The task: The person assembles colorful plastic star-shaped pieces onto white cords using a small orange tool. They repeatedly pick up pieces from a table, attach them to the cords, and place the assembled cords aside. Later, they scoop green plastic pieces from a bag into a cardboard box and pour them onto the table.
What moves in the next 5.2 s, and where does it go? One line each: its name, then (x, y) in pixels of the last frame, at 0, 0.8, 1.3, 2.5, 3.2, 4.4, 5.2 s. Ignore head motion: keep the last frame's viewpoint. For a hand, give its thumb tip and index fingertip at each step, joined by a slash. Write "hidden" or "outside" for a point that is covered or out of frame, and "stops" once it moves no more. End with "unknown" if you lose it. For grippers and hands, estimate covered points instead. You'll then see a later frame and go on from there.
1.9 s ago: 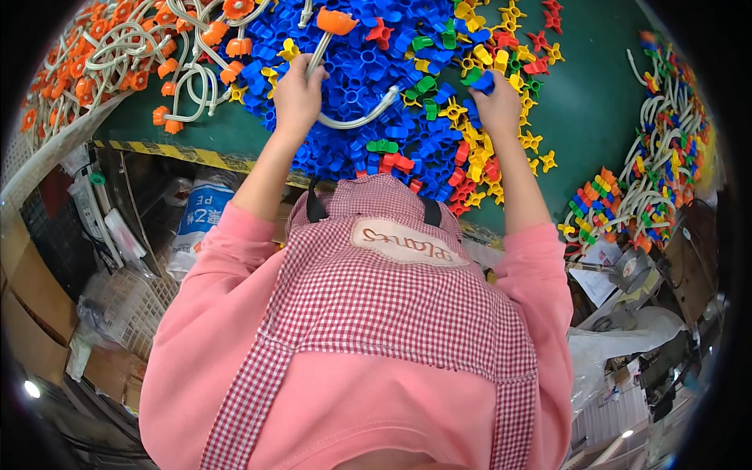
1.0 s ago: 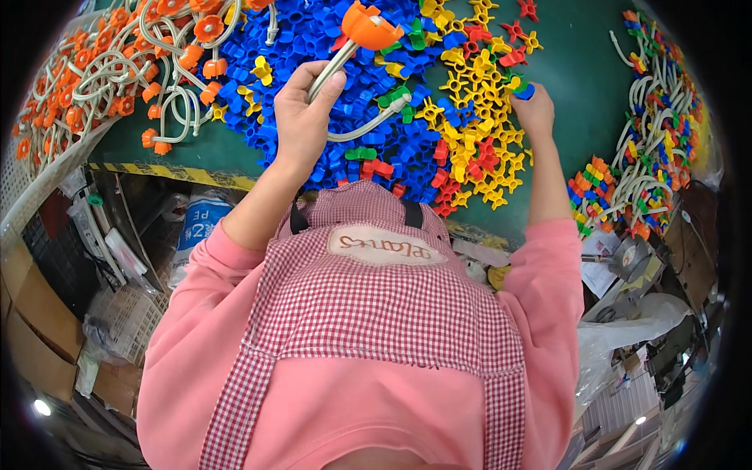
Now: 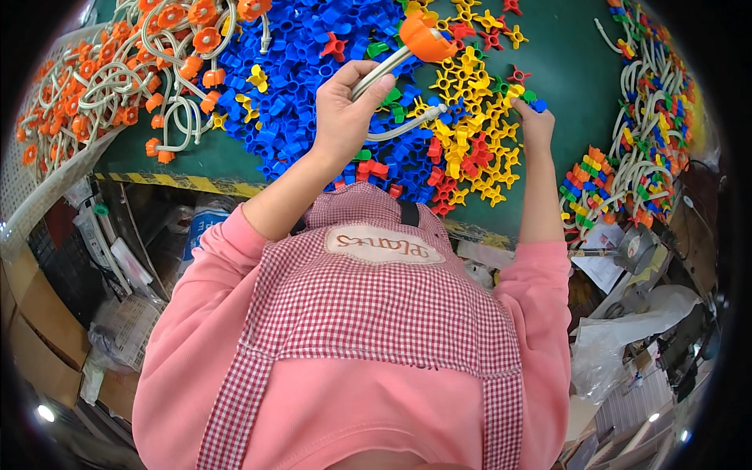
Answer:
white cord with orange cap: (382, 70) (385, 72) (400, 74) (449, 48) (577, 73) stops
white cord with orange cap: hidden hidden hidden hidden (330, 11) (345, 93) (352, 93)
stack of colorful star pieces: (528, 98) (532, 79) (483, 105) (438, 101) (582, 73) stops
stack of colorful star pieces: hidden hidden hidden outside outside (516, 94) (501, 108)
left hand: (391, 80)/(388, 74) (396, 79)/(392, 72) (409, 82)/(405, 74) (416, 63)/(413, 34) (325, 4)/outside (338, 106)/(333, 89) (354, 104)/(351, 87)
right hand: (513, 98)/(517, 103) (522, 76)/(524, 78) (481, 112)/(478, 101) (498, 96)/(493, 90) (499, 0)/outside (509, 98)/(522, 96) (499, 111)/(510, 109)

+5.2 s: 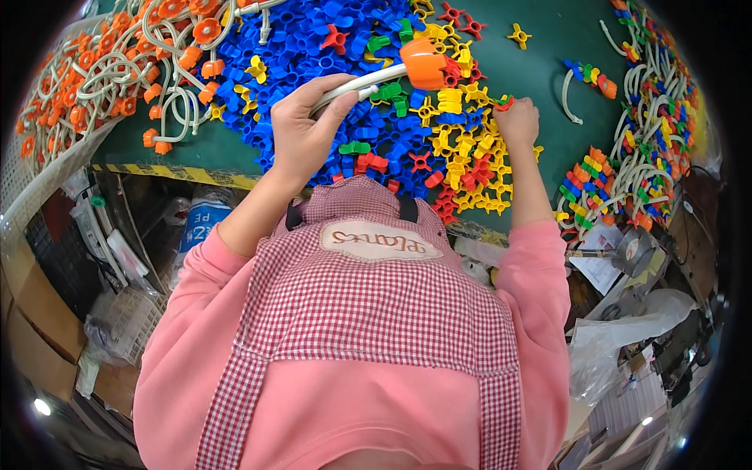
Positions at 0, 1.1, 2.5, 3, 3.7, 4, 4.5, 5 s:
white cord with orange cap: (353, 86) (369, 98) (591, 94) stops
white cord with orange cap: hidden hidden (343, 9) (357, 89) (340, 73) (387, 91) (386, 116) (401, 145)
stack of colorful star pieces: (503, 103) (431, 131) (599, 95) stops
stack of colorful star pieces: hidden hidden (513, 112) (483, 67) (464, 128) (454, 141) (464, 153) (446, 146)
left hand: (353, 95)/(351, 79) (356, 110)/(359, 93) (347, 43)/(347, 40) (357, 98)/(358, 76) (336, 80)/(348, 77) (385, 94)/(391, 92) (390, 111)/(394, 106) (397, 140)/(402, 134)
right hand: (500, 106)/(512, 106) (427, 139)/(430, 114) (519, 123)/(523, 105) (486, 76)/(495, 69) (468, 135)/(474, 121) (443, 152)/(450, 132) (444, 166)/(450, 141) (448, 152)/(452, 134)

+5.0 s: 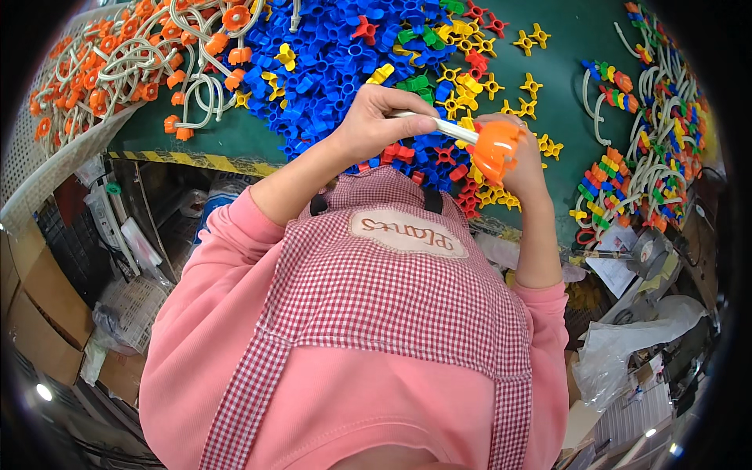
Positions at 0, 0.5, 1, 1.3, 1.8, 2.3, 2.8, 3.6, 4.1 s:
white cord with orange cap: (441, 125) (407, 49) (426, 20) (605, 87) (601, 95) stops
white cord with orange cap: hidden hidden hidden hidden (377, 40) (340, 39) (377, 19) (428, 43) (419, 55)
stack of colorful star pieces: (472, 139) (451, 125) (455, 99) (610, 81) hidden hidden hidden hidden hidden
stack of colorful star pieces: hidden hidden hidden hidden hidden (519, 94) (525, 68) (483, 107) (423, 111)
left hand: (429, 126)/(433, 122) (387, 54)/(411, 75) (401, 35)/(428, 47) outside (347, 84)/(337, 72) (345, 67)/(336, 65) (331, 44)/(345, 36) (402, 62)/(409, 66) (387, 62)/(403, 74)
right hand: (474, 145)/(479, 127) (492, 116)/(482, 91) (483, 95)/(480, 85) (614, 129)/(607, 123) (438, 54)/(431, 33) (524, 92)/(525, 89) (523, 72)/(531, 65) (464, 120)/(472, 105) (437, 135)/(430, 102)

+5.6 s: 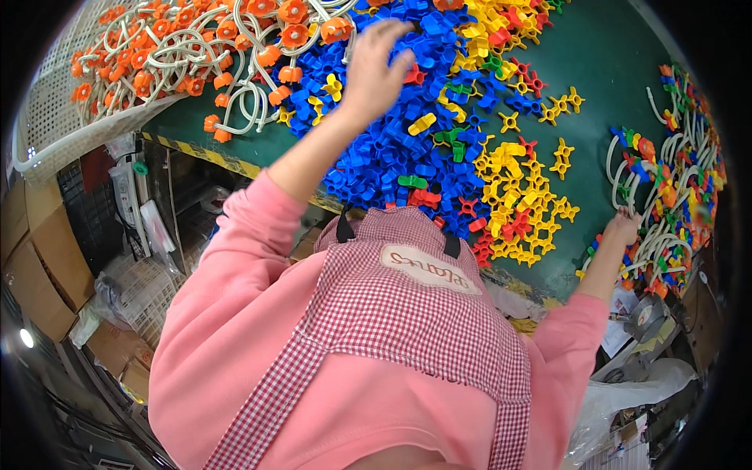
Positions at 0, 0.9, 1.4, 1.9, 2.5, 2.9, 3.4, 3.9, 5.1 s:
white cord with orange cap: (635, 188) (630, 168) (630, 168) (630, 168) (630, 168) hidden hidden hidden hidden
white cord with orange cap: hidden (328, 54) (346, 66) (368, 76) (391, 88) (394, 88) (441, 91) (459, 124) (623, 186)
white cord with orange cap: hidden (395, 98) (395, 98) (395, 98) (395, 98) (395, 98) (395, 98) (395, 98) (353, 74)
stack of colorful star pieces: hidden (514, 102) (531, 114) (539, 107) (533, 112) (525, 86) (485, 145) (459, 176) hidden
left hand: (413, 59)/(409, 29) (310, 67)/(319, 60) (326, 74)/(339, 60) (348, 81)/(359, 74) (373, 89)/(380, 85) (367, 87)/(372, 86) (412, 92)/(416, 89) (420, 118)/(438, 122) (356, 80)/(362, 70)
right hand: (637, 218)/(633, 210) (513, 106)/(514, 93) (515, 112)/(531, 111) (533, 107)/(544, 97) (527, 115)/(537, 120) (513, 91)/(518, 75) (475, 160)/(479, 138) (465, 202)/(464, 159) (517, 113)/(527, 105)

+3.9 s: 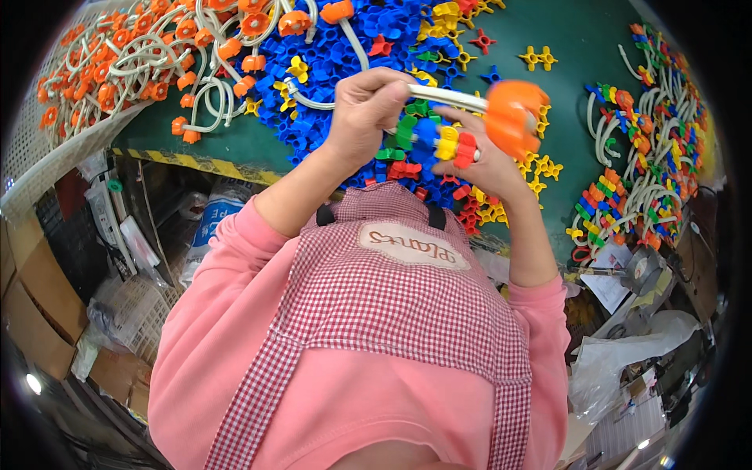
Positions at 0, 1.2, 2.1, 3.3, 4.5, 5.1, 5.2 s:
white cord with orange cap: (429, 94) (602, 140) stops
white cord with orange cap: (362, 61) (321, 46) (328, 61) (345, 71) (343, 71) (379, 77) (390, 81)
stack of colorful star pieces: hidden (492, 74) (496, 79) (451, 70) (446, 75) (464, 93) (463, 96)
left hand: (389, 82)/(408, 85) (318, 56)/(324, 46) (320, 68)/(329, 52) (337, 75)/(348, 64) (333, 73)/(347, 66) (367, 80)/(377, 76) (378, 87)/(386, 80)
right hand: (445, 168)/(438, 124) (487, 78)/(496, 69) (492, 83)/(501, 76) (436, 77)/(440, 71) (432, 85)/(432, 74) (462, 93)/(460, 85) (462, 98)/(459, 90)

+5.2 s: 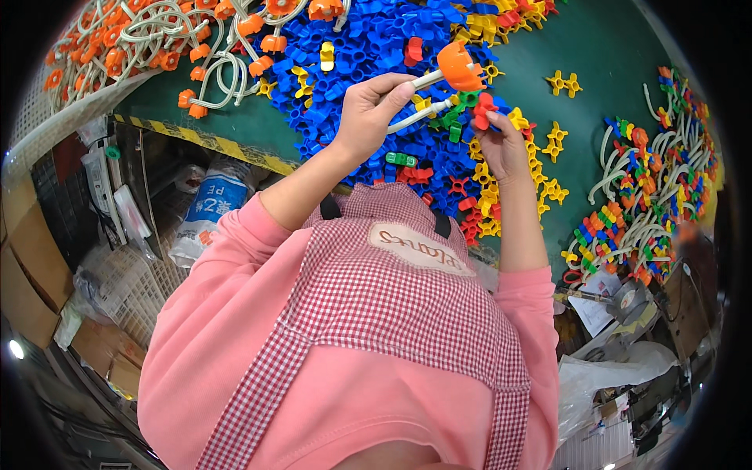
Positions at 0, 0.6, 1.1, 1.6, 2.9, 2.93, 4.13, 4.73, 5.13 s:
white cord with orange cap: (417, 82) (421, 98) (415, 70) (619, 185) hidden hidden hidden hidden hidden
white cord with orange cap: hidden hidden hidden outside (255, 15) (290, 28) (368, 79) (393, 83) (397, 84)
stack of colorful star pieces: (489, 110) (476, 129) (440, 143) hidden hidden hidden hidden hidden hidden
stack of colorful star pieces: hidden hidden hidden hidden (542, 129) (552, 132) (529, 154) (525, 119) (519, 119)
left hand: (410, 89)/(419, 83) (417, 103)/(430, 99) (403, 64)/(432, 73) outside (265, 32)/(270, 30) (284, 45)/(291, 41) (375, 87)/(375, 73) (400, 95)/(400, 79) (406, 95)/(405, 78)
right hand: (488, 112)/(486, 103) (466, 138)/(476, 113) (484, 131)/(480, 126) (632, 211)/(636, 208) (534, 125)/(548, 122) (536, 130)/(551, 127) (527, 160)/(539, 151) (526, 128)/(534, 126) (523, 130)/(524, 114)

